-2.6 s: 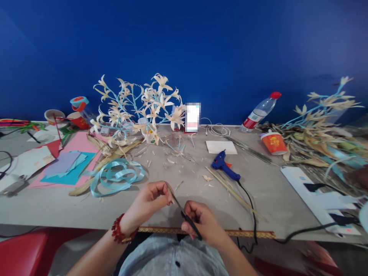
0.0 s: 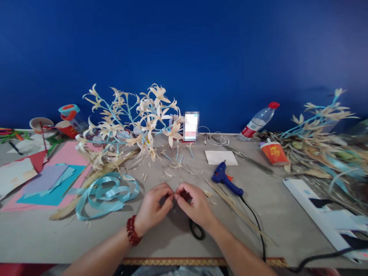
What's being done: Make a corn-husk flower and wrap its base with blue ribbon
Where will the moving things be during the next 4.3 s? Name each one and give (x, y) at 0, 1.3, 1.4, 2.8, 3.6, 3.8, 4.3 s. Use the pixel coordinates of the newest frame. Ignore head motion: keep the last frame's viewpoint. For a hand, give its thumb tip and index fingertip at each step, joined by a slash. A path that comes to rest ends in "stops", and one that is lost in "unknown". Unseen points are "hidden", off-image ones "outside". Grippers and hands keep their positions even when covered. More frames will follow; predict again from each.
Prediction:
right hand: (177, 195)/(177, 198) (179, 194)/(179, 200) (180, 193)/(180, 199) (186, 189)/(184, 191) (178, 192)/(177, 190) (179, 191)/(179, 195) (176, 193)/(176, 194)

